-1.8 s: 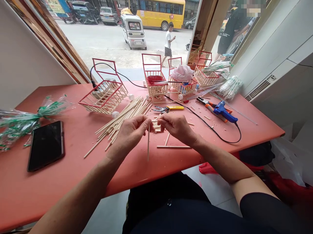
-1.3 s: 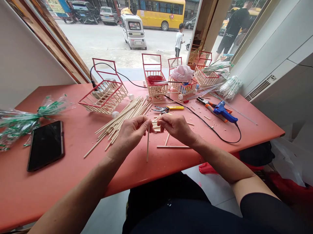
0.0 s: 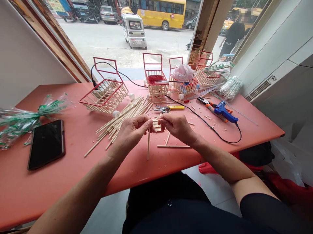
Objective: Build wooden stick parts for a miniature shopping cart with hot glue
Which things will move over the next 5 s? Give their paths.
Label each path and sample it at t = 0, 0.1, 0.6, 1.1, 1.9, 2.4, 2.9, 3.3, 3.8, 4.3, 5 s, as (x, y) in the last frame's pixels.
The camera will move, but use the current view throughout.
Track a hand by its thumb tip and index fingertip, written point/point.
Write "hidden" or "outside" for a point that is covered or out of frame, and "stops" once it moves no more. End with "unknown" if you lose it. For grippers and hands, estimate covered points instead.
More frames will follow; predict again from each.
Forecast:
left hand: (155, 122)/(153, 131) (155, 122)/(153, 131) (155, 118)/(152, 130) (154, 119)/(152, 130) (154, 120)/(153, 128) (156, 120)/(152, 130) (152, 120)/(152, 130) (152, 121)/(153, 131) (154, 122)/(153, 131) (154, 122)/(153, 131) (153, 118)/(151, 123)

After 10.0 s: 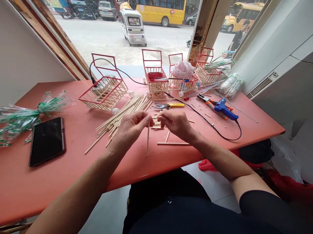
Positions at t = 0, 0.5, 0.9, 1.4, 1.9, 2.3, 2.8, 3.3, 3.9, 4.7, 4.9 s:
left hand: (154, 116)/(152, 125) (155, 117)/(155, 126) (158, 118)/(155, 128) (160, 118)/(155, 128) (160, 118)/(155, 128) (160, 119)/(155, 128) (159, 119)/(154, 128) (160, 119)/(154, 128) (160, 119)/(155, 128) stops

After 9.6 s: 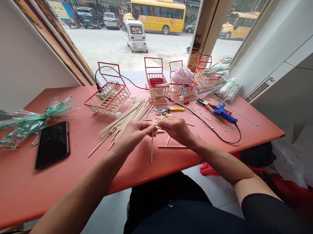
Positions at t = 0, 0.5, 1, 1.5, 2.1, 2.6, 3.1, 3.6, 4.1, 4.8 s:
left hand: (160, 127)/(156, 135) (160, 128)/(156, 135) (161, 128)/(156, 135) (159, 128)/(157, 134) (159, 128)/(157, 133) (162, 123)/(157, 131) (164, 125)/(156, 133) (163, 125)/(157, 133) (158, 123)/(154, 129) (160, 122)/(154, 131)

